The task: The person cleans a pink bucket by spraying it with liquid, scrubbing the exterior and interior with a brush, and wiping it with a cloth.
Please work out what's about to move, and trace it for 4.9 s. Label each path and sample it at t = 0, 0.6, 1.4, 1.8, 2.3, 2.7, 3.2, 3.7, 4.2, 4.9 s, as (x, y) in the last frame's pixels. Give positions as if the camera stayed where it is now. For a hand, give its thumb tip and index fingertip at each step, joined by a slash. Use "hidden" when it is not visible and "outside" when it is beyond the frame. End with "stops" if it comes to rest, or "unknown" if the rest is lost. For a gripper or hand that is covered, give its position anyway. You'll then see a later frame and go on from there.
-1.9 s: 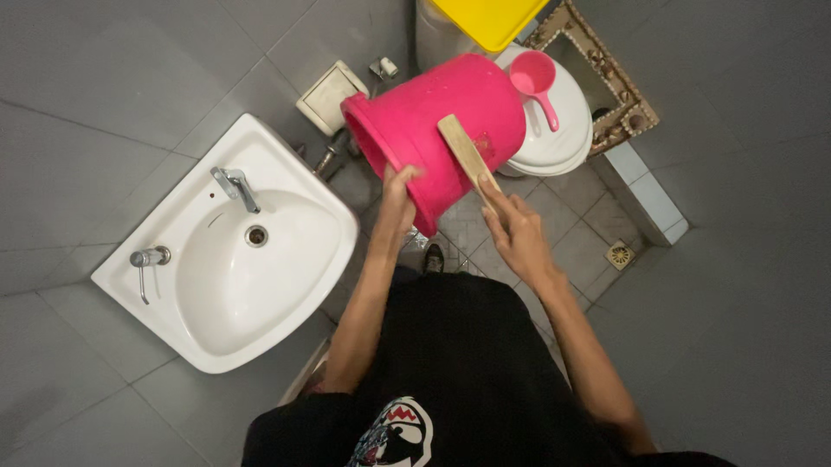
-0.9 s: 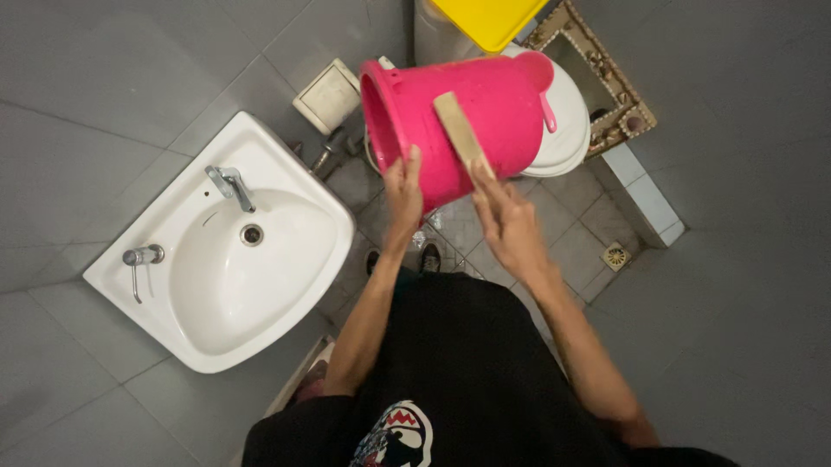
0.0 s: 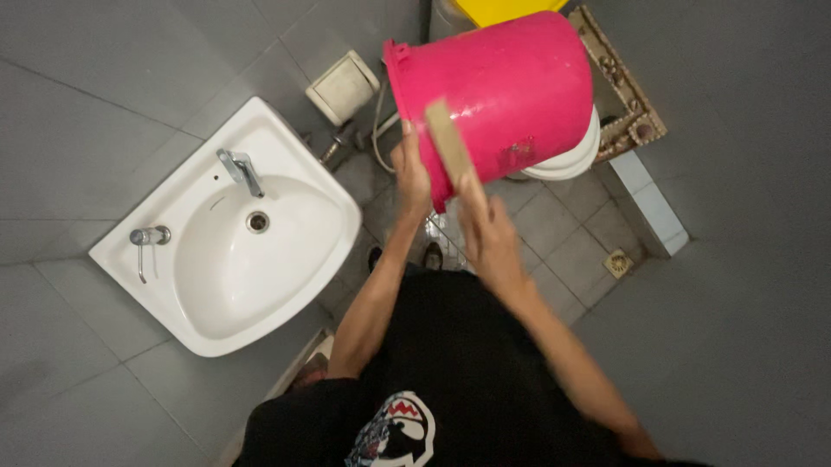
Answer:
pink plastic bucket: (491, 102) (477, 107) (477, 109) (475, 109) (472, 110) (463, 116) (456, 115) (457, 117) (463, 126) (493, 142)
wooden scrub brush: (454, 153) (494, 128) (484, 115) (461, 112) (524, 86) (537, 86) (528, 111) (532, 108) (556, 90) (618, 90)
left hand: (405, 128)/(433, 142) (403, 133)/(424, 157) (415, 146)/(435, 171) (418, 146)/(438, 164) (411, 142)/(429, 167) (409, 148)/(431, 167) (399, 147)/(418, 172) (405, 149)/(424, 175) (423, 157)/(435, 177) (463, 187)/(443, 132)
right hand: (462, 205)/(466, 173) (508, 188)/(508, 159) (510, 167)/(506, 141) (486, 166)/(481, 136) (523, 155)/(525, 125) (531, 148)/(536, 115) (521, 174)/(523, 143) (536, 163)/(537, 135) (556, 132)/(567, 107) (606, 134)/(601, 125)

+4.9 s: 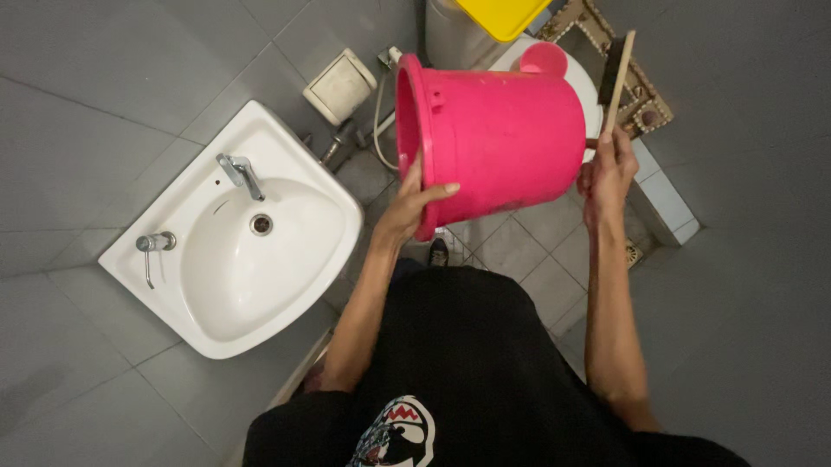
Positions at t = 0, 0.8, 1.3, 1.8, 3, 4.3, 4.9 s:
pink plastic bucket: (490, 143) (469, 135) (486, 125) (480, 115) (494, 123) (485, 130) (462, 130)
wooden scrub brush: (617, 86) (530, 117) (463, 152) (485, 149) (463, 97) (470, 141) (551, 101)
left hand: (460, 189)/(439, 133) (434, 136)/(442, 119) (416, 131)/(439, 126) (416, 132)/(431, 123) (432, 148)/(443, 139) (436, 151)/(448, 139) (425, 152)/(434, 139)
right hand: (605, 131)/(601, 121) (525, 176)/(530, 149) (474, 214)/(479, 175) (497, 201)/(500, 171) (472, 179)/(473, 142) (493, 189)/(490, 157) (542, 158)/(546, 127)

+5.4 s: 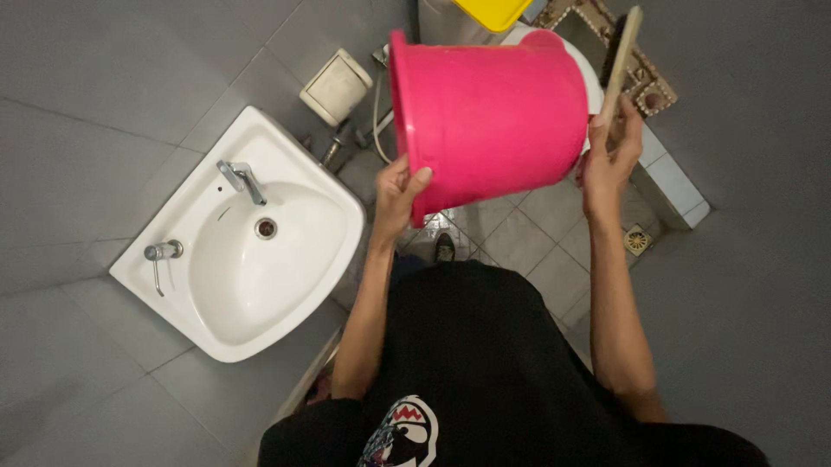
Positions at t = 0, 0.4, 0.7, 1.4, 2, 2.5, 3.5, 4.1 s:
pink plastic bucket: (488, 125) (482, 139) (474, 132) (473, 115) (462, 108) (485, 116) (441, 100) (401, 67)
wooden scrub brush: (618, 70) (616, 76) (579, 97) (494, 130) (588, 85) (529, 93) (545, 23) outside
left hand: (427, 172)/(434, 151) (428, 160)/(422, 137) (426, 155)/(420, 131) (405, 149)/(419, 140) (382, 147)/(394, 135) (427, 156)/(438, 145) (380, 132)/(395, 124) (339, 81)/(359, 81)
right hand: (598, 120)/(616, 98) (595, 128)/(610, 107) (572, 142)/(590, 119) (517, 181)/(517, 151) (570, 155)/(589, 126) (529, 163)/(529, 134) (547, 82)/(555, 53) outside

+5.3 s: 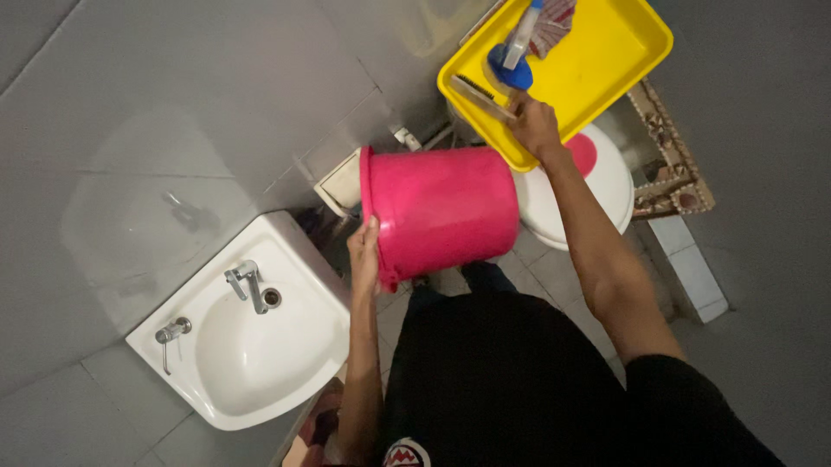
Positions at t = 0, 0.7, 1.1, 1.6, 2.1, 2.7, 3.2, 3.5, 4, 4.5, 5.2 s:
pink plastic bucket: (439, 213) (428, 209) (424, 204) (431, 208) (450, 213) (479, 243) (493, 261) (504, 262) stops
wooden scrub brush: (488, 104) (515, 118) stops
red and grey striped cloth: (552, 25) (552, 25) outside (655, 16) (454, 267) (487, 246) (454, 283) (526, 245) (481, 289) (473, 268) (480, 280)
left hand: (372, 219)/(388, 212) (364, 223)/(380, 216) (359, 218)/(375, 212) (370, 223)/(383, 216) (417, 259)/(395, 230) (424, 264)/(438, 258) (417, 269)/(441, 260) (433, 272)/(455, 269) (423, 271)/(445, 274) (450, 281)/(450, 265) (450, 282)/(450, 267)
right hand: (508, 121)/(514, 109) (545, 65)/(548, 45) (535, 40)/(534, 19) (688, 12)/outside (482, 282)/(476, 263) (479, 247)/(473, 215) (444, 297)/(437, 271) (511, 238)/(510, 213) (474, 289)/(465, 270) (470, 273)/(468, 248) (460, 291)/(456, 269)

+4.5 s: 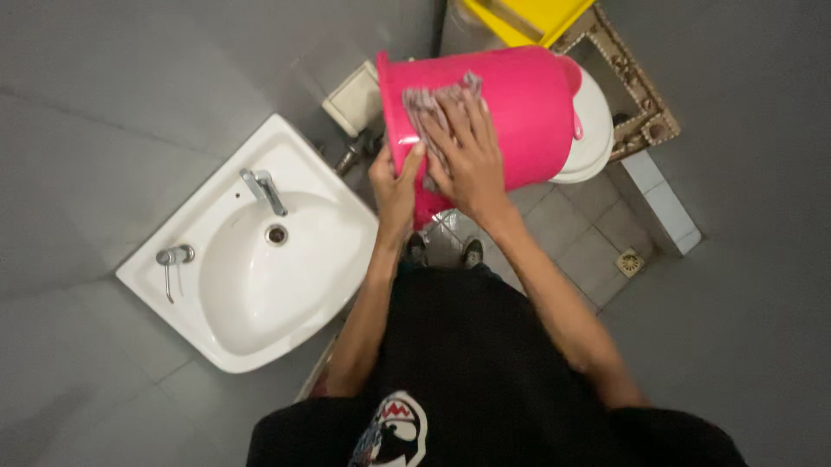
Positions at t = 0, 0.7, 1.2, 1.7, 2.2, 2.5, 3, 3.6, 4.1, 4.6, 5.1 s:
pink plastic bucket: (478, 127) (473, 125) (484, 143) (467, 129) (473, 128) (462, 119) (451, 119) (459, 105) (469, 128) (511, 139) (488, 148)
red and grey striped cloth: (441, 117) (447, 127) (531, 94) (540, 97) (449, 99) (462, 110) (460, 153) (556, 93) (494, 119) (462, 130) (524, 167)
left hand: (422, 147)/(422, 135) (422, 150)/(422, 137) (446, 172)/(445, 156) (424, 165)/(420, 148) (462, 196)/(447, 168) (473, 220)/(451, 139) (412, 109)/(425, 95) (381, 115)/(417, 113) (401, 134)/(419, 162) (423, 140)/(434, 171) (430, 124)/(438, 151)
right hand: (445, 145)/(440, 112) (434, 166)/(427, 132) (516, 94)/(514, 69) (532, 111)/(524, 78) (418, 152)/(431, 100) (442, 160)/(448, 116) (437, 195)/(446, 169) (555, 100)/(558, 66) (497, 115)/(491, 78) (467, 117)/(465, 81) (537, 90)/(556, 45)

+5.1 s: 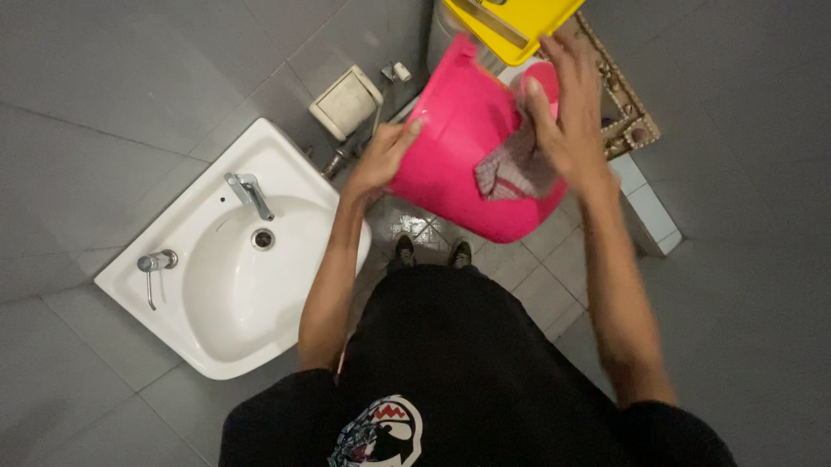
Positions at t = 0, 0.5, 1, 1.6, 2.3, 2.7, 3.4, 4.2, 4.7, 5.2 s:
pink plastic bucket: (478, 149) (480, 170) (486, 155) (499, 156) (510, 164) (525, 166) (521, 165) (553, 163) (538, 153) (515, 136)
red and grey striped cloth: (514, 166) (504, 207) (466, 175) (495, 147) (483, 119) (460, 92) (473, 113) (470, 98) (513, 130) (516, 177)
left hand: (420, 127)/(429, 154) (472, 90)/(461, 105) (502, 191)/(473, 137) (527, 129)/(528, 109) (536, 131)/(546, 94) (471, 80)/(473, 66) (534, 117)/(551, 91) (476, 115)/(482, 72) (550, 152)/(567, 117) (566, 234)/(551, 167)
right hand: (524, 89)/(539, 46) (494, 105)/(516, 109) (553, 154)/(545, 156) (585, 157)/(552, 153) (585, 171)/(555, 168) (572, 194)/(571, 182) (584, 188)/(561, 193) (640, 191)/(602, 193) (627, 178)/(593, 178) (607, 155)/(573, 140)

